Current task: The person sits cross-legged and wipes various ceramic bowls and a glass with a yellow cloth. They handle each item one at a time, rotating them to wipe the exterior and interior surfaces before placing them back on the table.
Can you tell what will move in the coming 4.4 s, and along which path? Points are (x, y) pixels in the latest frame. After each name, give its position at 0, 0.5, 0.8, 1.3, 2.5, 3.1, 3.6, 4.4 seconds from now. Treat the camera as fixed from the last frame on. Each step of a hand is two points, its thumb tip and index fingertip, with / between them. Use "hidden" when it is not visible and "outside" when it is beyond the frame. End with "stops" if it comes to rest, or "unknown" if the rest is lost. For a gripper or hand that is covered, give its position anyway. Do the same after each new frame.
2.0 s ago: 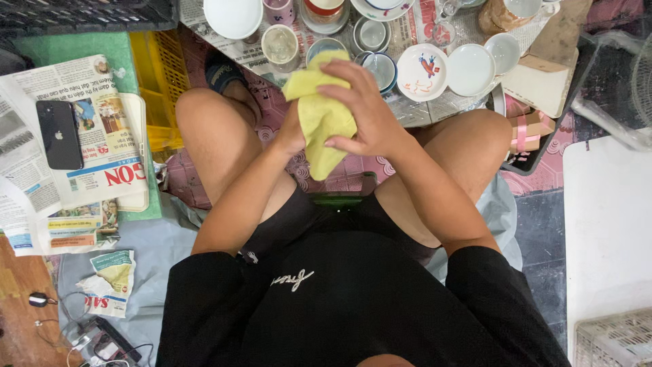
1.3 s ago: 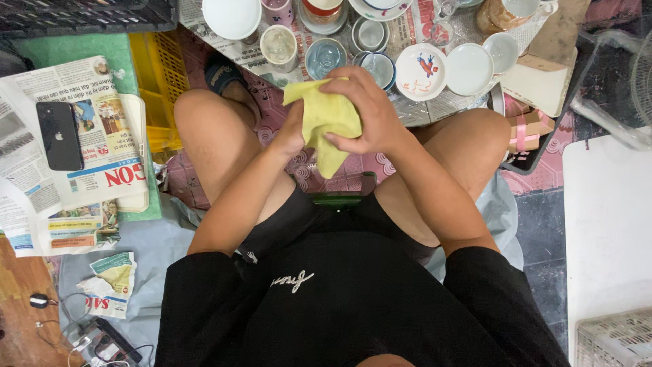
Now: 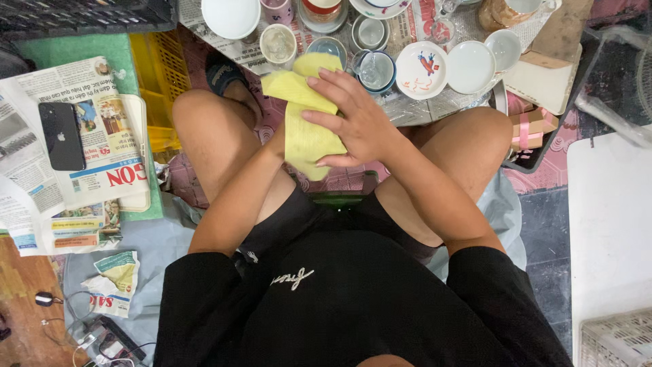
yellow cloth: (308, 114) (312, 119) (314, 116) (328, 96) (342, 102) (349, 89) (346, 87) (351, 100)
left hand: (324, 122)/(336, 90) (326, 118)/(329, 89) (329, 120)/(331, 101) (337, 117)/(332, 75) outside outside outside outside
right hand: (316, 162)/(304, 110) (321, 144)/(313, 98) (336, 124)/(322, 82) (366, 89)/(352, 48) (384, 79)/(365, 80) (386, 72)/(365, 76) (382, 70)/(364, 70) (387, 64)/(367, 66)

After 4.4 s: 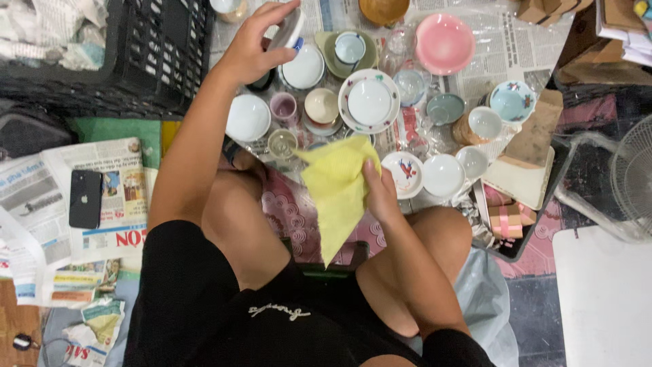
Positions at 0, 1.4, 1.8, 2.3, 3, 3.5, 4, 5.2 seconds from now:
yellow cloth: (337, 189) (312, 168) (306, 164) (313, 163) (318, 185) (335, 177) (328, 166) (317, 160)
blue and white patterned bowl: (287, 33) hidden (294, 159) (300, 163) (310, 170) (320, 167) (318, 158) hidden
left hand: (293, 64)/(295, 6) (295, 150)/(326, 146) (264, 141)/(306, 133) (283, 155)/(312, 145) (278, 165)/(316, 147) (292, 164)/(315, 169) (292, 156)/(311, 159) (300, 170)/(320, 164)
right hand: (369, 163)/(353, 161) (294, 220)/(298, 168) (308, 201)/(291, 172) (313, 205)/(297, 161) (312, 200)/(306, 201) (326, 195)/(328, 198) (329, 193)/(329, 183) (348, 178)/(339, 158)

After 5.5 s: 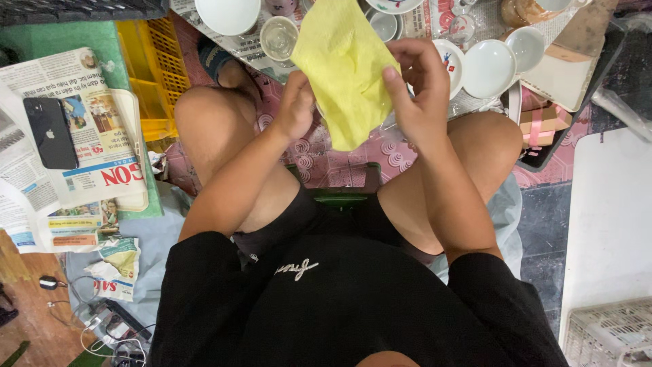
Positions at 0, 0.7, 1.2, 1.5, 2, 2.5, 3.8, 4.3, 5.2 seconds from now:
yellow cloth: (343, 69) (358, 93) (339, 102) (321, 79) (346, 73) (331, 110) (347, 96) (352, 97) (277, 57)
blue and white patterned bowl: hidden hidden hidden hidden hidden hidden hidden (393, 97) (337, 63)
left hand: (305, 93)/(340, 84) (327, 72)/(343, 81) (342, 73)/(357, 61) (332, 83)/(339, 58) (315, 78)/(328, 77) (339, 123)/(344, 69) (337, 81)/(334, 22) (336, 86)/(339, 67) (308, 73)/(317, 57)
right hand: (385, 71)/(392, 51) (420, 56)/(425, 56) (385, 78)/(379, 57) (339, 119)/(337, 64) (375, 94)/(372, 76) (355, 118)/(353, 100) (388, 83)/(394, 70) (387, 82)/(387, 55) (373, 91)/(367, 53)

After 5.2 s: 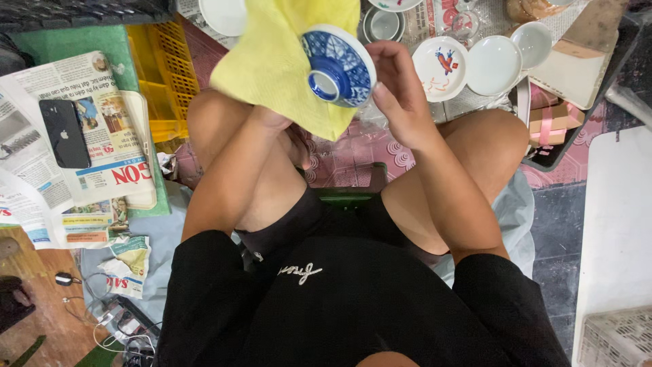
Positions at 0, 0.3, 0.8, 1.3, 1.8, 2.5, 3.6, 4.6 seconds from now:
yellow cloth: (280, 61) (312, 70) (317, 70) (307, 65) (326, 55) (317, 62) (333, 56) (375, 51)
blue and white patterned bowl: (338, 66) (362, 75) (368, 73) (354, 75) (369, 64) (352, 85) (357, 83) (346, 85)
left hand: (311, 77)/(320, 60) (319, 89)/(328, 71) (335, 95)/(336, 71) (318, 65)/(333, 45) (335, 84)/(336, 57) (316, 77)/(322, 48) (333, 78)/(333, 61) (361, 115)/(349, 27)
right hand: (373, 94)/(367, 56) (370, 89)/(374, 77) (376, 72)/(375, 75) (393, 70)/(382, 74) (439, 53)/(424, 51) (395, 97)/(404, 51) (376, 75)/(379, 65) (395, 78)/(391, 49)

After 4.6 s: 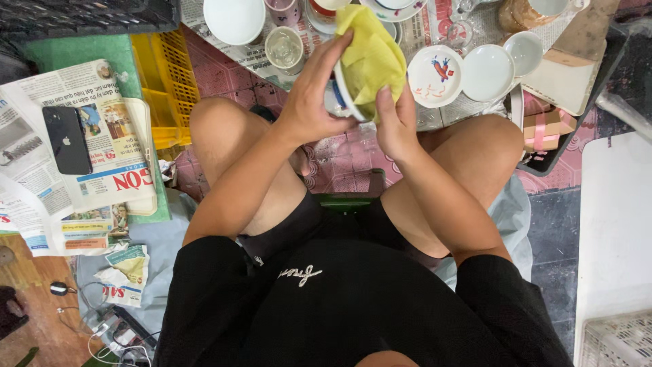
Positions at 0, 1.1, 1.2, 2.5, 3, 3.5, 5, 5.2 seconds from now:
yellow cloth: (372, 59) (317, 79) (322, 73) (345, 55) (346, 46) (358, 56) (337, 69) (342, 70)
left hand: (359, 120)/(347, 36) (313, 91)/(327, 71) (306, 86)/(324, 70) (314, 72)/(317, 68) (304, 59)/(304, 62) (300, 83)/(336, 68) (327, 69)/(323, 55) (333, 77)/(328, 58)
right hand: (391, 85)/(387, 57) (331, 135)/(324, 83) (335, 128)/(325, 86) (378, 82)/(355, 64) (403, 83)/(386, 57) (381, 90)/(353, 76) (382, 86)/(367, 71) (375, 80)/(367, 57)

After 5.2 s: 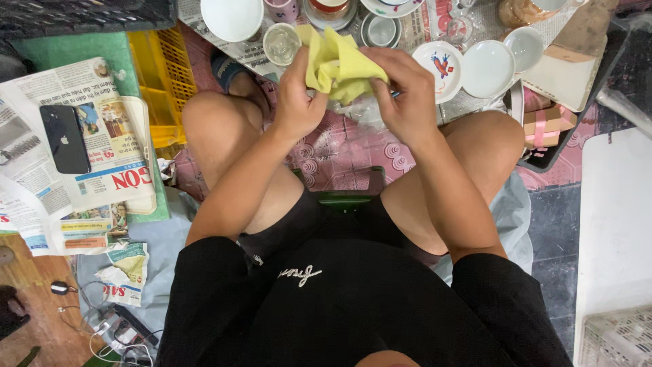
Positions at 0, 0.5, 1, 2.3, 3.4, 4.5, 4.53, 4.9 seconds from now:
yellow cloth: (339, 67) (350, 88) (343, 66) (339, 72) (350, 89) (338, 100) (338, 101) (341, 90)
blue and white patterned bowl: hidden hidden (327, 52) (340, 62) (331, 79) (337, 59) (337, 59) (342, 63)
left hand: (330, 75)/(325, 56) (342, 92)/(345, 79) (324, 71)/(327, 61) (325, 69)/(326, 48) (334, 81)/(329, 67) (340, 75)/(332, 59) (341, 73)/(331, 57) (327, 69)/(320, 49)
right hand: (373, 77)/(363, 55) (369, 83)/(374, 72) (369, 67)/(369, 41) (368, 78)/(370, 63) (373, 79)/(369, 62) (366, 80)/(371, 68) (366, 81)/(371, 70) (364, 82)/(368, 79)

